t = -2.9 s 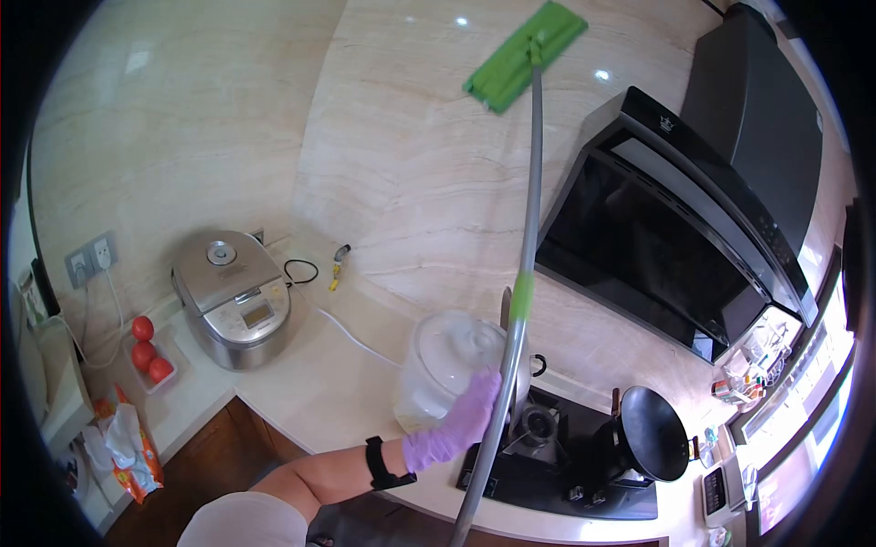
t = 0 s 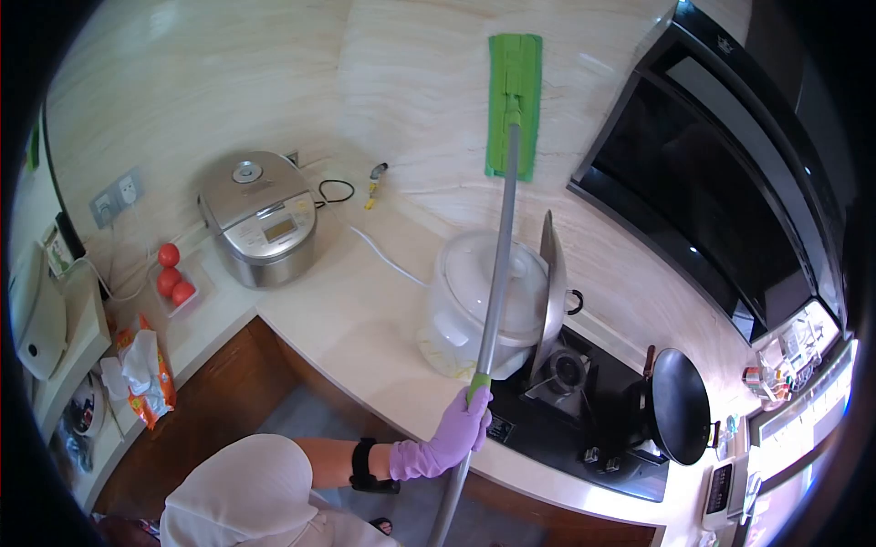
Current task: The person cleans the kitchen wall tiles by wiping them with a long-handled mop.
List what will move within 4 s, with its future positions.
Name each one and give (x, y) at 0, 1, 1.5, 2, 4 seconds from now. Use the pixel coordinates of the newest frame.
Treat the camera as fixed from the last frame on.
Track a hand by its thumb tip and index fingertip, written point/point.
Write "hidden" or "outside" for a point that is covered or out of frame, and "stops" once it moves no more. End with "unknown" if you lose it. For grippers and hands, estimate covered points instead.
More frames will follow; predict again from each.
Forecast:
green flat mop with long gray handle: (480, 387) (560, 286) (588, 262) outside hidden
left hand: (484, 386)/(489, 396) (568, 297)/(569, 314) (607, 229)/(605, 253) (644, 94)/(632, 110) unknown
right hand: (438, 544)/(440, 546) (448, 542)/outside (444, 529)/(428, 536) (487, 476)/(449, 493) unknown

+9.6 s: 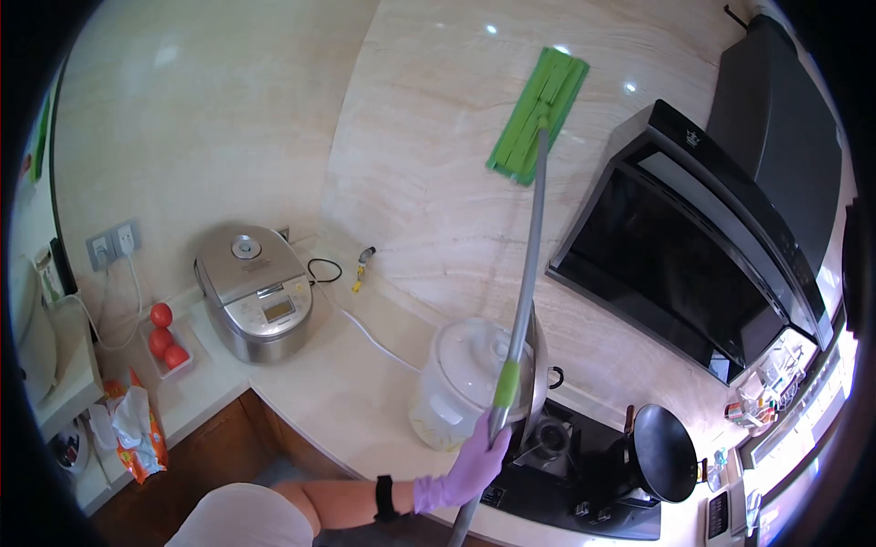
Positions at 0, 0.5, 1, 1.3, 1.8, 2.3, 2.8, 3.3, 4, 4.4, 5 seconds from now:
green flat mop with long gray handle: hidden (424, 317) (337, 246) (390, 294) (514, 429) (435, 404) (335, 319) (404, 409) (406, 464) (465, 421) (520, 422)

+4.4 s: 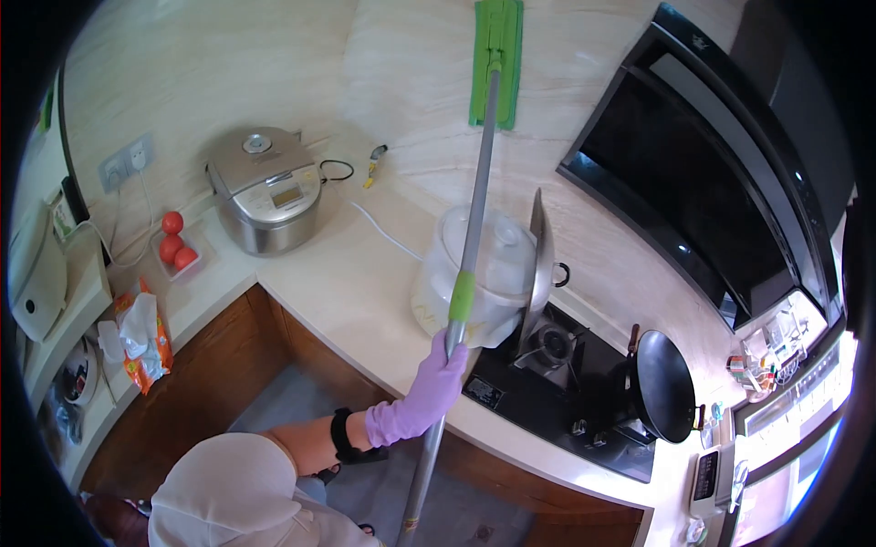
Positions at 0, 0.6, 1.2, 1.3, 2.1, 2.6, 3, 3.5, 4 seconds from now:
green flat mop with long gray handle: (463, 297) (519, 303) (599, 121) (589, 140) outside hidden hidden hidden hidden
left hand: (462, 345)/(459, 331) (520, 357)/(509, 336) (598, 180)/(585, 175) (587, 198)/(574, 189) (276, 240)/(306, 198) (167, 329)/(191, 294) (165, 368)/(188, 334) (153, 365)/(174, 335) (153, 357)/(174, 331)
right hand: (405, 518)/(401, 523) (417, 527)/(417, 522) (434, 484)/(423, 495) (424, 488)/(413, 499) (488, 337)/(428, 368) (723, 268)/(612, 317) (641, 472)/(569, 520) unknown

